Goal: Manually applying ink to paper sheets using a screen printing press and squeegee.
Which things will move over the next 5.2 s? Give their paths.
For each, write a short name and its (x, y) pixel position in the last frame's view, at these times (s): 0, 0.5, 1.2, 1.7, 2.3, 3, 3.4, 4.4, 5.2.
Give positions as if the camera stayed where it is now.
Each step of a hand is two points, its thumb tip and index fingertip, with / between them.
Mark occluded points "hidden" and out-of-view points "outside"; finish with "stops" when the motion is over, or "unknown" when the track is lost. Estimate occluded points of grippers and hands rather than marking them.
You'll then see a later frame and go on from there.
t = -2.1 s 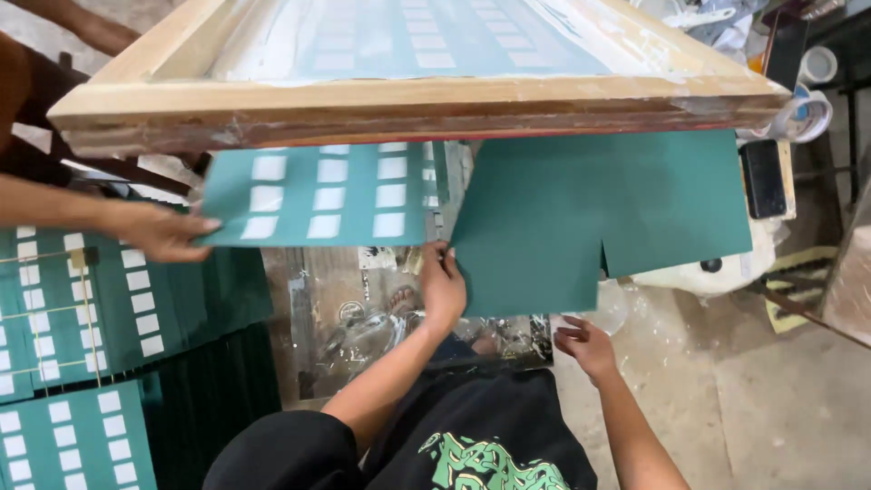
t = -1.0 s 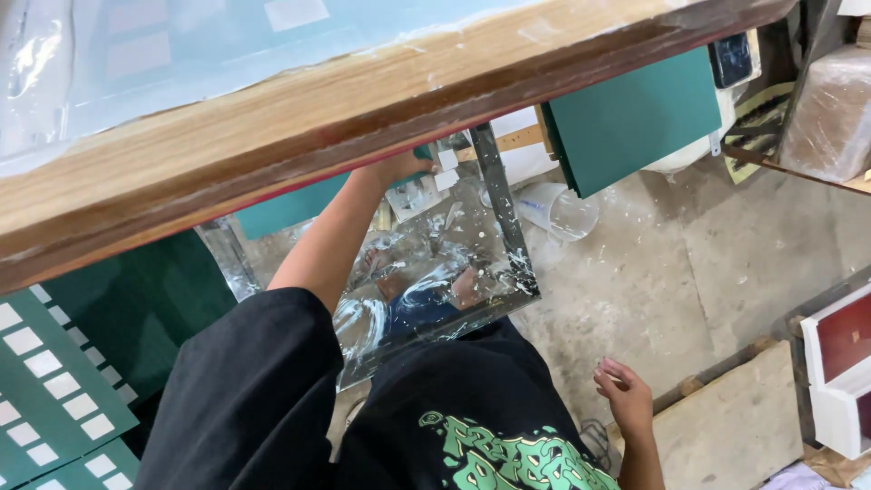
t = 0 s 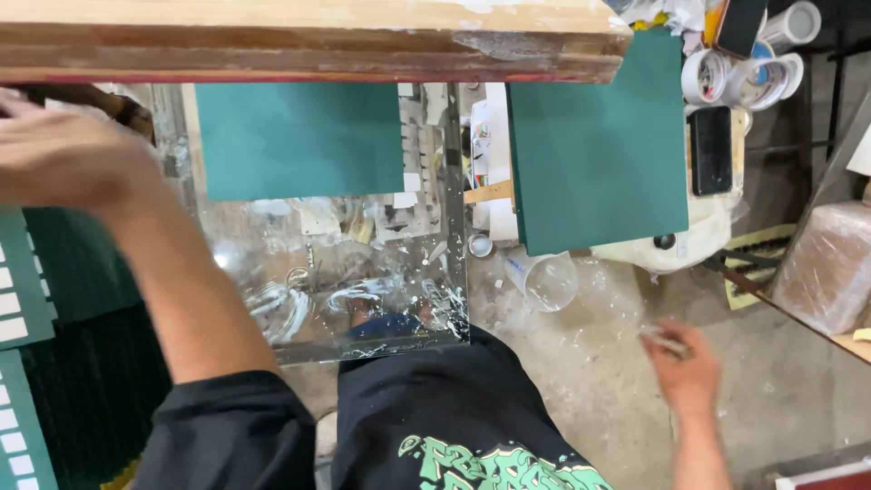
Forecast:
wooden screen printing frame: (313, 37) (318, 33) (359, 51) (353, 30) (353, 46) (353, 52) (341, 17) (338, 5) (335, 28)
ink-covered squeegee: hidden outside outside outside (337, 112) outside outside outside outside
green paper sheet: (599, 150) (599, 150) (599, 150) (599, 150) (599, 150) (599, 150) (599, 150) (599, 150) (576, 181)
left hand: (32, 160)/outside (171, 142)/(54, 84) (242, 177)/(187, 145) (245, 170)/(186, 136) (255, 179)/(178, 149) (250, 182)/(186, 153) (238, 176)/(177, 148) (129, 88)/outside (515, 218)/(496, 211)
right hand: (647, 342)/(661, 324) outside outside outside (352, 144)/(345, 124) (342, 37)/(350, 7) outside (630, 157)/(649, 147) (598, 432)/(601, 432)

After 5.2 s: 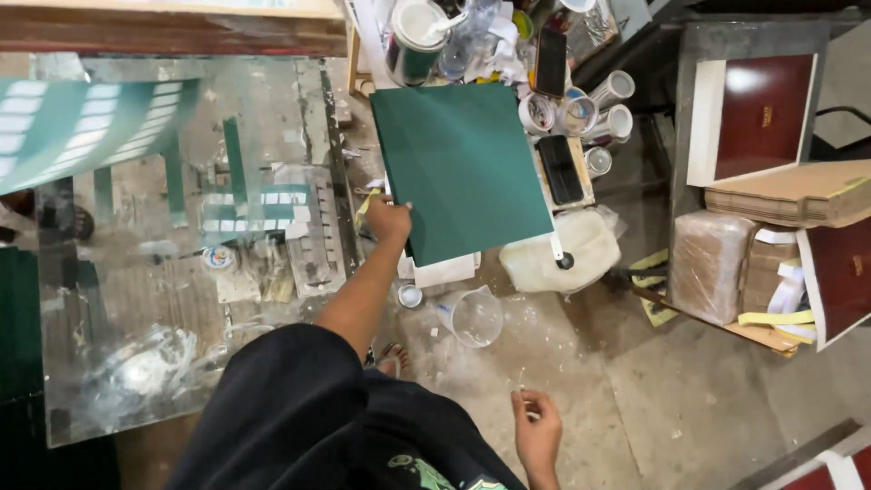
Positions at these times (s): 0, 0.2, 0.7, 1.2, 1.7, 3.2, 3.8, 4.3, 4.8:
wooden screen printing frame: (170, 24) (170, 24) (170, 24) (170, 24) (170, 24) outside outside outside outside
ink-covered squeegee: outside outside outside outside outside outside outside outside (183, 48)
green paper sheet: (460, 170) (469, 180) (268, 171) (185, 190) (171, 205) hidden hidden hidden hidden
left hand: (407, 207)/(389, 203) (408, 211)/(394, 207) (171, 163)/(168, 163) (271, 156)/(270, 136) (292, 196)/(305, 162) outside (102, 162)/(49, 131) (101, 157)/(52, 132) (114, 160)/(51, 130)
right hand: (517, 396)/(521, 397) (475, 387)/(480, 388) (432, 343)/(436, 340) (408, 390)/(416, 390) (424, 420)/(434, 420) outside outside outside (201, 83)/(204, 71)

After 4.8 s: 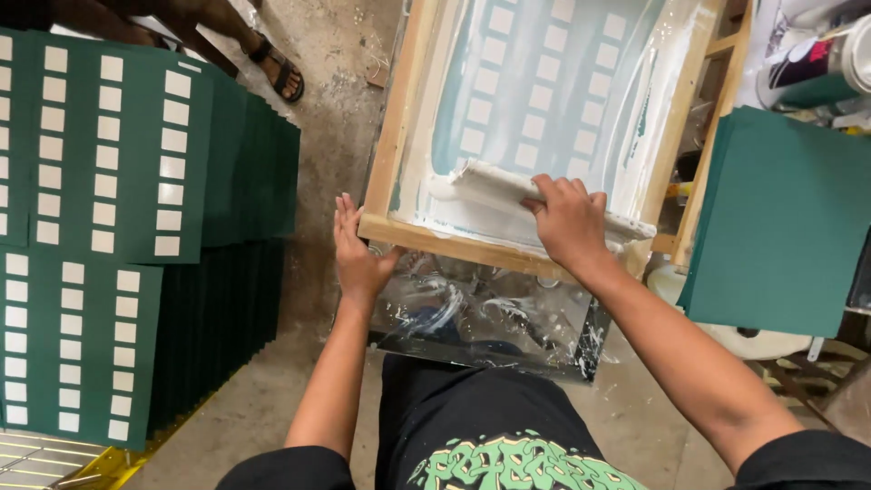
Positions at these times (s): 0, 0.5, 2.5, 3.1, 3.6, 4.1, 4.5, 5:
wooden screen printing frame: (542, 109) (537, 123) (622, 338) stops
ink-covered squeegee: (551, 201) (531, 222) (672, 51) stops
green paper sheet: (780, 222) (780, 222) (780, 222) (712, 327) (585, 255) (415, 202) (407, 194) (429, 180)
left hand: (406, 242)/(364, 206) (411, 240)/(356, 207) (455, 351)/(406, 307) (641, 331)/(613, 312) (516, 235)/(510, 230) (511, 207)/(514, 174) (519, 221)/(529, 172) (511, 241)/(545, 160)
right hand: (528, 203)/(535, 185) (505, 231)/(511, 202) unknown

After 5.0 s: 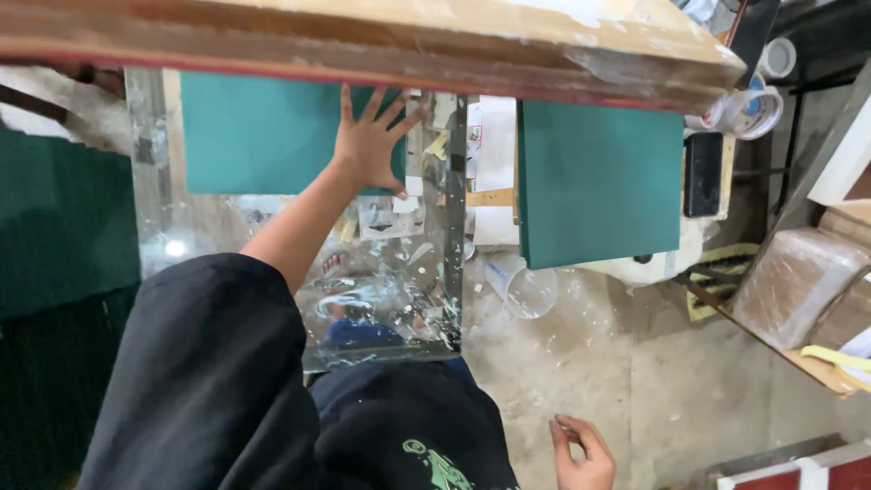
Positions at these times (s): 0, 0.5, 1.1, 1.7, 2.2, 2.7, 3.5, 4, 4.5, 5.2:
wooden screen printing frame: (381, 41) outside outside outside outside (342, 27) outside outside outside outside
ink-covered squeegee: outside outside outside outside (401, 73) (374, 121) outside outside hidden hidden
green paper sheet: (293, 133) (327, 63) stops
right hand: (557, 426)/(563, 420) (828, 61)/(833, 56) outside outside (411, 99)/(405, 80) (377, 154)/(383, 119) outside unknown

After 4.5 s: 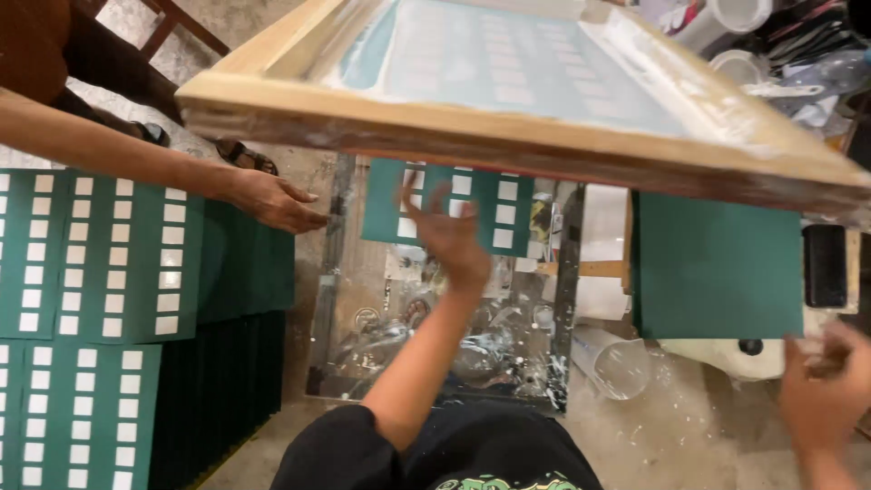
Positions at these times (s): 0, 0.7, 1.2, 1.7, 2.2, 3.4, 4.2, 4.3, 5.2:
wooden screen printing frame: (510, 88) (510, 88) (510, 88) (510, 88) (510, 88) (421, 77) (423, 86) (425, 96) (434, 100)
ink-covered squeegee: hidden hidden hidden hidden hidden outside (449, 151) (449, 151) (451, 74)
green paper sheet: (719, 265) (665, 241) (406, 226) (392, 201) (371, 166) stops
left hand: (484, 201)/(434, 180) (549, 246)/(540, 249) (352, 184)/(330, 176) (470, 224)/(469, 185) (318, 164)/(261, 120) (336, 230)/(290, 200) (338, 217)/(284, 186) (338, 217)/(284, 189) (338, 229)/(286, 205)
right hand: (771, 378)/(798, 383) (667, 475)/(687, 463) (621, 426)/(631, 416) (613, 449)/(626, 442) (627, 399)/(640, 386) (450, 3)/outside (443, 161)/(435, 143) (443, 166)/(435, 147) (432, 94)/(444, 66)

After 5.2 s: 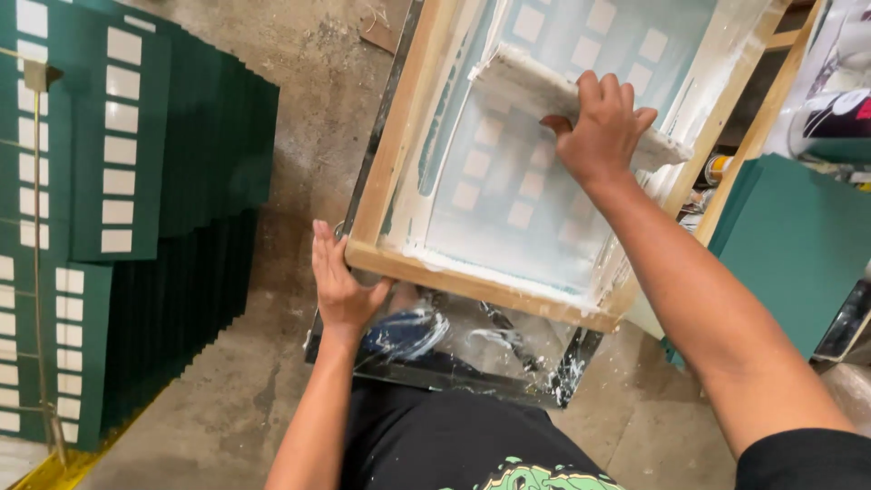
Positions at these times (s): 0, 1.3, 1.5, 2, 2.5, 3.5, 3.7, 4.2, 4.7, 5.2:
wooden screen printing frame: (551, 143) (644, 213) (653, 180) (653, 180) (653, 180) (653, 180) (653, 180) (653, 180) (653, 180) (515, 3)
ink-covered squeegee: (582, 106) hidden hidden hidden hidden hidden hidden hidden hidden outside
green paper sheet: (789, 252) (789, 252) (789, 252) (709, 309) (651, 373) (383, 193) (390, 182) (415, 165) (415, 116) hidden
left hand: (395, 266)/(343, 236) (361, 316)/(102, 290) (444, 290)/(388, 262) (615, 315)/(604, 303) (545, 351)/(554, 339) (493, 201)/(495, 161) (516, 224)/(533, 171) (505, 233)/(549, 146) (53, 106)/(99, 80) (347, 178)/(240, 92)

